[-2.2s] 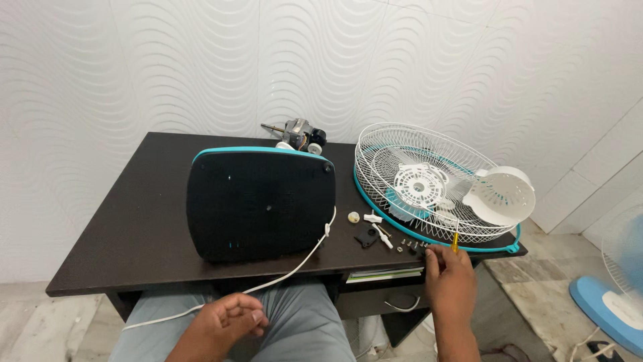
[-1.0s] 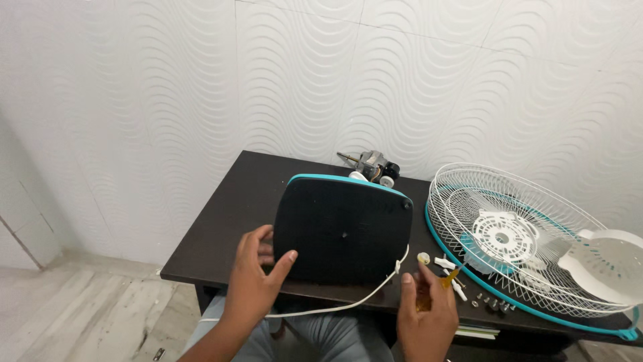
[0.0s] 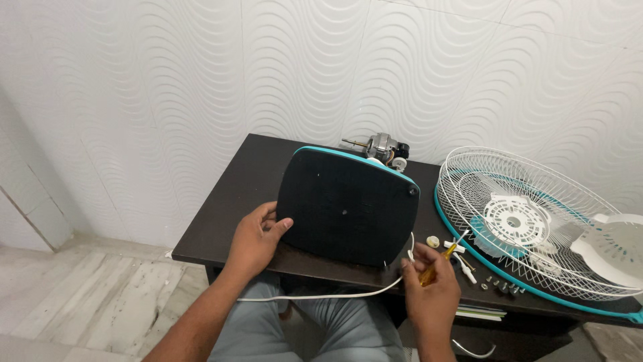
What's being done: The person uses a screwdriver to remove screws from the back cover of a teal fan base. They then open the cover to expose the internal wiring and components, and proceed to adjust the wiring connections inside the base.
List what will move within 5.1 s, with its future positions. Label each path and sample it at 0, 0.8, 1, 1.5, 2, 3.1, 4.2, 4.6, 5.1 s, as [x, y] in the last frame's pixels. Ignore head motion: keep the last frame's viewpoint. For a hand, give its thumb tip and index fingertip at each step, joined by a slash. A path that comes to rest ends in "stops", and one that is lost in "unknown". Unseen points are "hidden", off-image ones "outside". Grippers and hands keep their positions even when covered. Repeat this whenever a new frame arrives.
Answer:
yellow-handled screwdriver: [446, 254] [411, 266] [407, 265] [404, 254] [405, 256] [375, 251] [342, 239] [342, 238] [339, 236]
black rubber foot with screw: hidden [374, 266] [372, 266] [373, 265] [378, 269] [338, 259] hidden hidden hidden
left hand: [291, 221]/[284, 206] [287, 220]/[283, 207] [289, 222]/[284, 203] [290, 224]/[280, 199] [291, 223]/[281, 199] [298, 249]/[300, 244] [307, 256]/[316, 253] stops
right hand: [406, 263]/[420, 249] [371, 277]/[384, 268] [370, 277]/[383, 268] [364, 264]/[378, 269] [375, 273]/[382, 263] [340, 269]/[342, 257] [316, 262]/[314, 255] [313, 261]/[313, 255] [311, 263]/[313, 261]

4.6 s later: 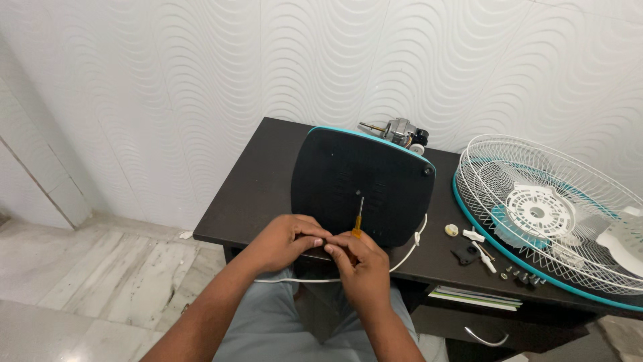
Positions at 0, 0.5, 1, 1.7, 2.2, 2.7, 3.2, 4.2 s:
yellow-handled screwdriver: [358, 224] [354, 222] [357, 222] [355, 225] [356, 224] [349, 227] [347, 231] [345, 241]
black rubber foot with screw: hidden hidden [325, 241] [326, 241] [326, 244] [322, 252] [319, 256] [316, 262]
left hand: [322, 240]/[329, 239] [322, 241]/[331, 237] [322, 241]/[329, 233] [318, 235]/[327, 230] [319, 236]/[328, 229] [318, 246]/[328, 235] [315, 251]/[327, 244] [316, 254]/[324, 248]
right hand: [329, 246]/[328, 240] [326, 248]/[328, 246] [326, 245]/[328, 240] [325, 247]/[328, 235] [331, 248]/[331, 241] [326, 255]/[325, 247] [323, 259]/[322, 253] [312, 270]/[323, 261]

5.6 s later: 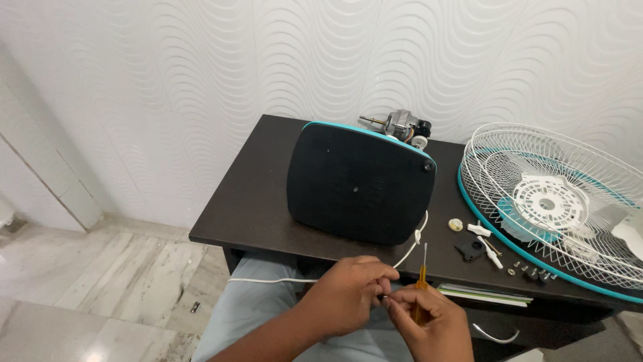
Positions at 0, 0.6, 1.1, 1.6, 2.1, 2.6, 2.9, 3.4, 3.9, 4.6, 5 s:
teal fan base with black cover: [360, 185] [360, 185] [360, 185] [360, 185] [354, 192] [338, 176] [326, 164] [320, 156] [318, 160] [328, 167] [332, 169]
yellow-handled screwdriver: [422, 278] [497, 264] [514, 246] [516, 238] [462, 232] [415, 215] [403, 210] [391, 186] [394, 194] [415, 207] [415, 213]
black rubber foot with screw: [384, 298] hidden hidden [484, 261] [481, 256] [477, 249] stops
left hand: [380, 289]/[395, 283] [357, 258]/[363, 239] [282, 204]/[279, 194] [285, 209]/[281, 197] [317, 212]/[289, 178] [290, 181]/[291, 173] [283, 179]/[292, 176] [274, 179]/[285, 174] [282, 173]/[286, 175] [286, 175]/[286, 169] [288, 176]/[287, 162]
right hand: [387, 304]/[390, 302] [463, 291]/[465, 288] [489, 275]/[496, 272] [491, 266]/[497, 261] [422, 242]/[437, 230] [387, 236]/[400, 207] [364, 223]/[387, 194] [343, 198]/[367, 169] [352, 211]/[372, 183] [378, 227]/[386, 207] [385, 232]/[384, 213]

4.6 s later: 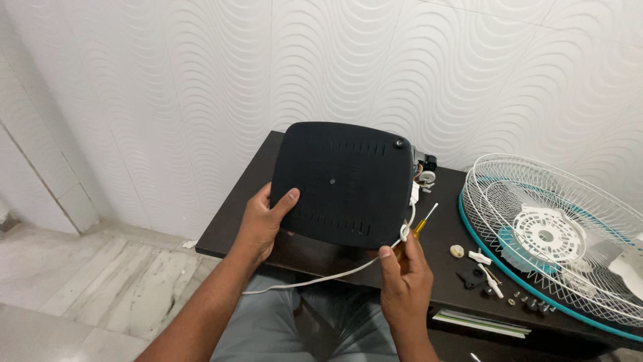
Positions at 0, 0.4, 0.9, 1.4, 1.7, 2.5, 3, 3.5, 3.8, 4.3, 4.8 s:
teal fan base with black cover: [341, 185] [344, 187] [354, 188] [364, 190] [366, 191] [362, 191] [359, 190] [349, 201] [354, 204] [355, 206] [349, 209]
left hand: [297, 189]/[295, 183] [299, 191]/[297, 177] [292, 188]/[296, 174] [279, 184]/[299, 175] [293, 190]/[300, 175] [294, 188]/[310, 187] [289, 187]/[298, 209] [278, 186]/[274, 220] [281, 184]/[273, 222] [286, 186]/[273, 225] [286, 188]/[283, 203]
right hand: [383, 245]/[390, 226] [389, 250]/[388, 231] [405, 249]/[387, 237] [415, 242]/[393, 239] [416, 242]/[393, 239] [412, 239]/[392, 237] [411, 239]/[391, 239] [407, 237]/[392, 251] [411, 237]/[395, 246] [412, 236]/[396, 245] [406, 237]/[393, 244]

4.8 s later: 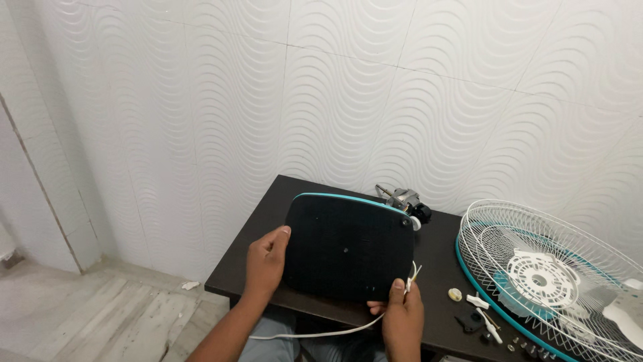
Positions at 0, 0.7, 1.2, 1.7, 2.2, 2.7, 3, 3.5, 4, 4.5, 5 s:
teal fan base with black cover: [348, 248] [346, 254] [337, 250] [332, 248] [334, 250] [340, 262] stops
yellow-handled screwdriver: [413, 279] [410, 278] [396, 281] [398, 275] [444, 295] [426, 280] [426, 283] [426, 275] [399, 281] [430, 284] [432, 280]
left hand: [289, 227]/[285, 241] [392, 246]/[395, 208] [396, 252]/[393, 223] [393, 255]/[390, 227] [397, 255]/[396, 225] [402, 256]/[416, 246] [406, 260]/[414, 248] stops
right hand: [401, 278]/[390, 284] [394, 277]/[384, 283] [371, 274]/[370, 286] [367, 278]/[373, 290] [428, 306]/[457, 274] [428, 287]/[433, 279] [423, 282]/[429, 278] [429, 274]/[427, 275] [389, 284]/[388, 270] [423, 278]/[434, 288] [428, 282]/[441, 292]

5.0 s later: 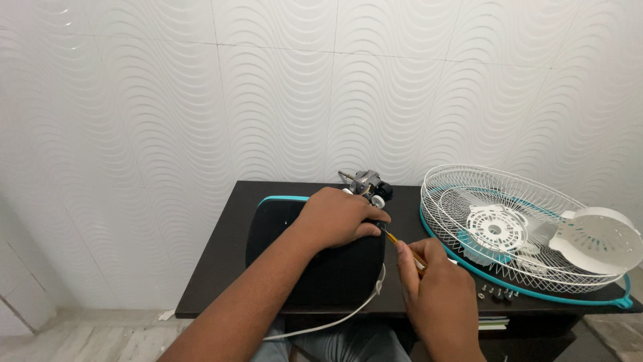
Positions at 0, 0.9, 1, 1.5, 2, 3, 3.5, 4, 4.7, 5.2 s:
teal fan base with black cover: [315, 253] [314, 255] [314, 255] [314, 254] [315, 253] [315, 248] [317, 244] [316, 242] [314, 237] [314, 237]
yellow-handled screwdriver: [404, 248] [401, 254] [396, 247] [396, 258] [398, 259] [405, 255] [407, 255] [408, 255] [427, 251] [422, 254]
black rubber foot with screw: [381, 225] [381, 225] [381, 225] [381, 225] [381, 225] [385, 227] [385, 228] [383, 231] [399, 262] [391, 272]
left hand: [378, 237]/[384, 221] [377, 237]/[383, 222] [378, 237]/[383, 222] [380, 236]/[384, 222] [381, 237]/[385, 220] [386, 233]/[386, 219] [387, 234]/[387, 221] [386, 236]/[384, 225] [393, 255]/[400, 261] [383, 270]/[399, 267]
right hand: [401, 252]/[414, 258] [395, 251]/[405, 249] [399, 254]/[409, 266] [381, 252]/[396, 252] [387, 255]/[393, 241] [392, 254]/[400, 242] [399, 256]/[405, 250] [401, 260]/[405, 246] [402, 274]/[407, 258] [395, 283]/[402, 267]

